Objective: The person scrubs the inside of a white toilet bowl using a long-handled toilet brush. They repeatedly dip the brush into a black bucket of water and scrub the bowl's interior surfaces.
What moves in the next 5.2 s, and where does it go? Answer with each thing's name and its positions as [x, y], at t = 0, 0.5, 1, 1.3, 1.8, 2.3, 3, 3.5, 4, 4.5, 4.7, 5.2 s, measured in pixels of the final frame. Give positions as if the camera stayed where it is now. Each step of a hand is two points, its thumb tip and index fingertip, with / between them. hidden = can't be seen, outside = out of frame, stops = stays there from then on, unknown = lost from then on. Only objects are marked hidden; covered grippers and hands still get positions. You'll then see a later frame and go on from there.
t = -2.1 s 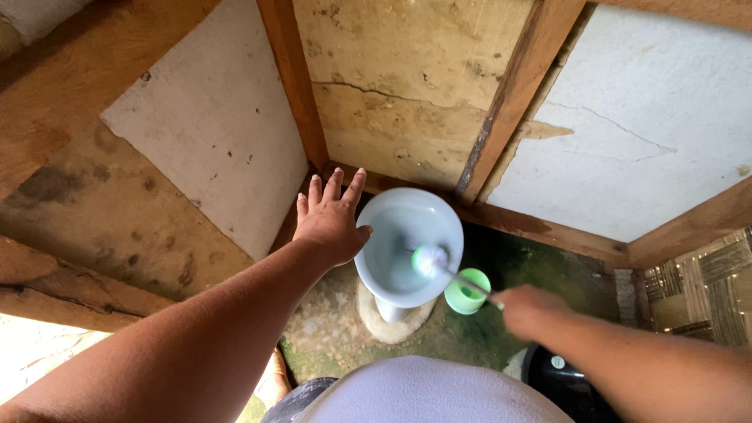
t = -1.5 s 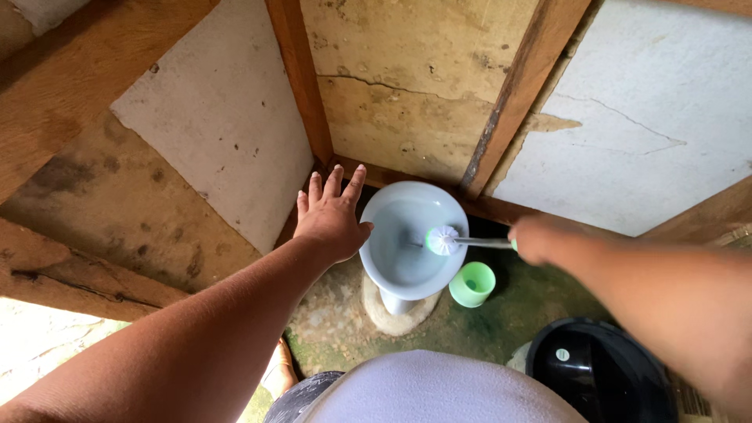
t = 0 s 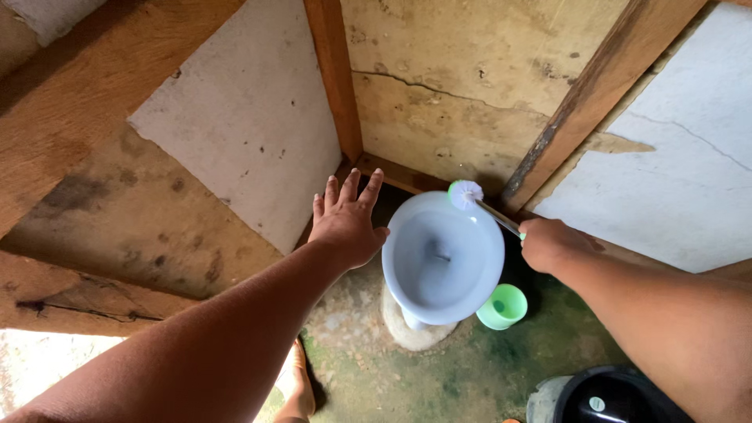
long-handled toilet brush with white and green head: [491, 211] [471, 222] [492, 208] [444, 212] [430, 231] [452, 213] [481, 214] [521, 242] [527, 236] [515, 225] [527, 257] [466, 204]
left hand: [386, 232]/[377, 169] [379, 233]/[367, 170] [373, 236]/[361, 172] [371, 237]/[359, 175] [369, 240]/[359, 176] [369, 242]/[357, 180] [371, 244]/[364, 184] [384, 236]/[377, 174] [399, 220]/[400, 160] [395, 219]/[397, 159] stops
right hand: [530, 247]/[523, 234] [498, 263]/[490, 250] [521, 246]/[514, 236] [484, 239]/[475, 232] [483, 267]/[465, 250] [498, 248]/[481, 230] [502, 248]/[501, 237] [567, 292]/[556, 265] [574, 282]/[561, 254] [561, 272]/[545, 242] [570, 308]/[562, 279] [511, 251]/[499, 226]

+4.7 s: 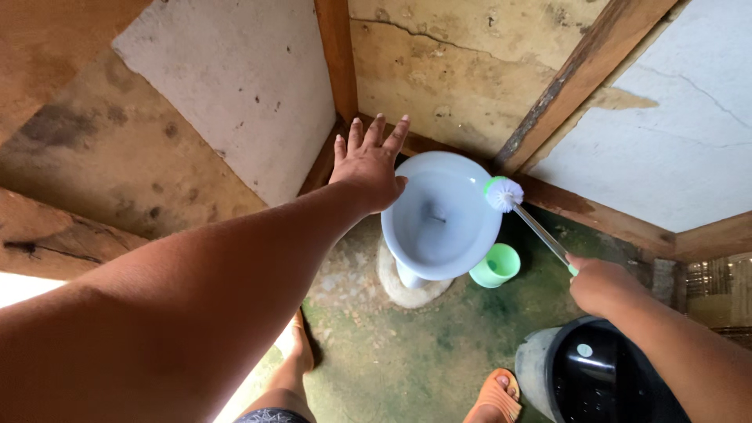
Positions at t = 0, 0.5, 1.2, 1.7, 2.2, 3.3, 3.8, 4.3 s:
long-handled toilet brush with white and green head: [535, 226] [472, 172] [446, 197] [448, 205] [433, 235] [451, 251] [448, 208] [442, 214]
left hand: [403, 181]/[404, 116] [405, 184]/[403, 117] [396, 188]/[394, 122] [396, 190]/[395, 124] [396, 194]/[394, 127] [396, 203]/[392, 137] [394, 205]/[390, 140] [391, 203]/[386, 138]
right hand: [578, 276]/[569, 248] [519, 219]/[506, 195] [489, 240]/[479, 219] [488, 255]/[481, 231] [475, 293]/[466, 263] [501, 307]/[493, 284] [479, 258]/[473, 239] [487, 273]/[479, 252]

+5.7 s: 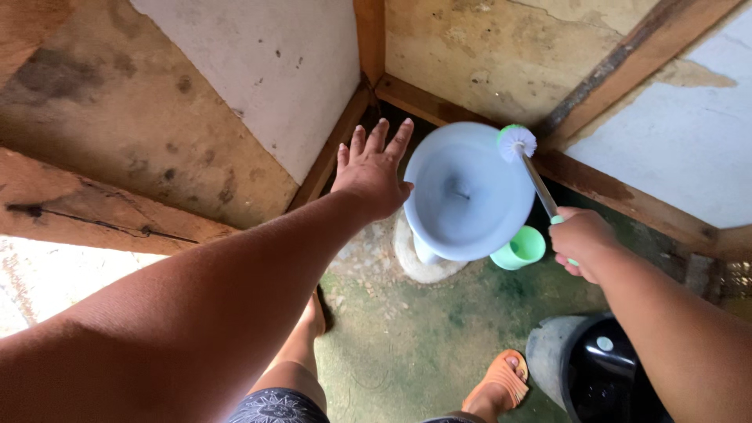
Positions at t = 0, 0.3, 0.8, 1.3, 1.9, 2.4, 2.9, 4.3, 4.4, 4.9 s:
long-handled toilet brush with white and green head: [536, 180] [496, 157] [559, 229] [561, 232] [571, 229] [556, 222] [551, 237] [561, 178] [577, 181] [539, 251]
right hand: [550, 234]/[554, 210] [533, 213]/[527, 186] [598, 303]/[595, 268] [601, 300]/[598, 269] [620, 298]/[614, 273] [596, 280]/[588, 258] [596, 305]/[585, 282] [595, 227]/[589, 210] [619, 232]/[616, 217] [596, 313]/[587, 291]

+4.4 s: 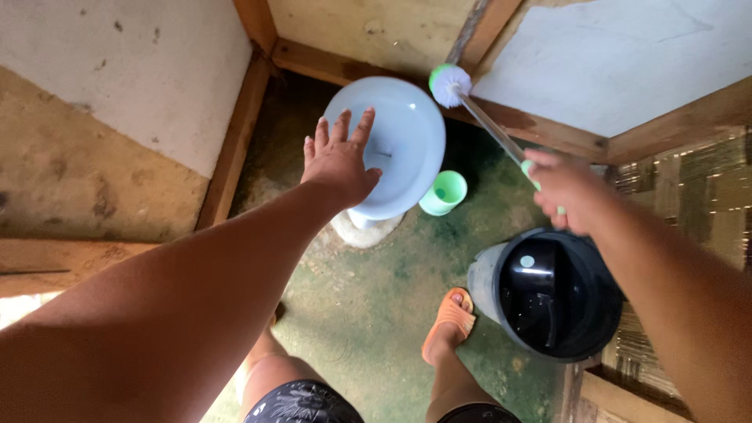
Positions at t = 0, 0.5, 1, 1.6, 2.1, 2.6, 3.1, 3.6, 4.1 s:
long-handled toilet brush with white and green head: [488, 125] [466, 200] [425, 231] [474, 212] [470, 210] [421, 234] [435, 216] [484, 174] [544, 169]
left hand: [377, 172]/[369, 106] [374, 173]/[363, 102] [341, 179]/[320, 107] [338, 171]/[315, 91] [332, 165]/[307, 71] [332, 166]/[299, 52] [306, 169]/[273, 52] [320, 170]/[292, 67] [358, 145]/[342, 62]
right hand: [530, 167]/[527, 153] [522, 246]/[513, 227] [484, 281]/[466, 255] [550, 265]/[518, 239] [541, 250]/[506, 228] [497, 266]/[458, 244] [501, 248]/[472, 224] [553, 176]/[543, 160] [613, 174]/[600, 166]

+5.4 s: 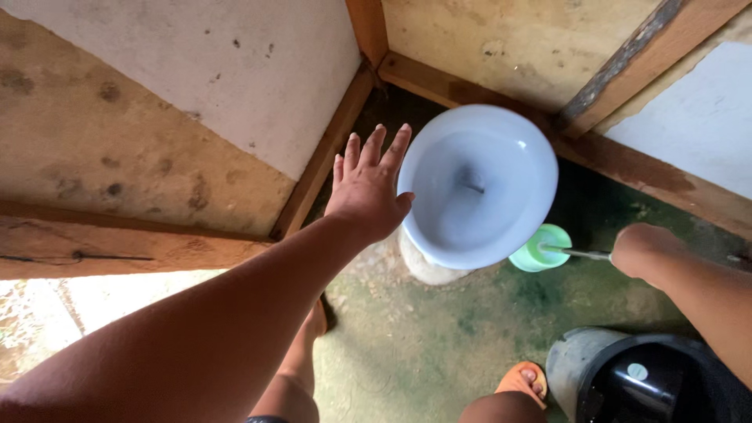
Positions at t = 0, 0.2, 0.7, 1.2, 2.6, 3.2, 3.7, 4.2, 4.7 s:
long-handled toilet brush with white and green head: [577, 251] [569, 250] [581, 247] [635, 239] [520, 301] [535, 297] [501, 303] [534, 316] [549, 302]
left hand: [410, 196]/[405, 122] [412, 198]/[410, 125] [415, 199]/[411, 120] [419, 213]/[418, 123] [414, 221]/[407, 128] [424, 225]/[422, 136] [428, 231]/[427, 142] [424, 235]/[427, 146] [421, 237]/[424, 147]
right hand: [627, 252]/[629, 260] [612, 243]/[615, 251] [619, 237]/[620, 246] [730, 254]/[732, 243] [604, 376]/[573, 334] [617, 386]/[591, 332] [589, 389]/[567, 347] [650, 416]/[617, 367] [652, 412]/[623, 363]

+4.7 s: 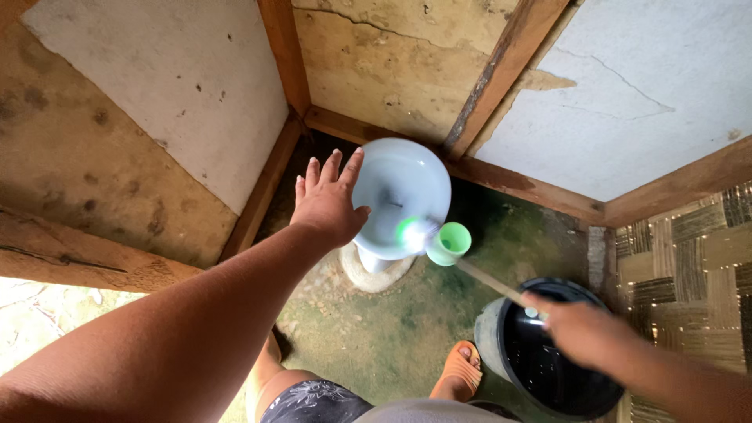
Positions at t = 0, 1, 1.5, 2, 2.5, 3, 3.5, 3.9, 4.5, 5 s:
long-handled toilet brush with white and green head: [472, 270] [456, 268] [429, 233] [406, 229] [397, 200] [400, 197] [421, 175] [409, 173] [413, 168] [397, 182]
left hand: [366, 212]/[359, 148] [333, 212]/[314, 151] [321, 215]/[299, 152] [308, 212]/[288, 150] [302, 209]/[281, 148] [307, 208]/[287, 149] [318, 205]/[301, 148] [318, 208]/[302, 151] [318, 211]/[304, 153] [324, 210]/[309, 153]
right hand: [553, 330]/[530, 303] [544, 300]/[514, 281] [489, 269]/[468, 246] [472, 278]/[448, 254] [446, 238]/[434, 225] [445, 244]/[430, 216] [444, 233]/[431, 202] [439, 223]/[428, 194] [445, 219]/[432, 189] [434, 232]/[419, 199]

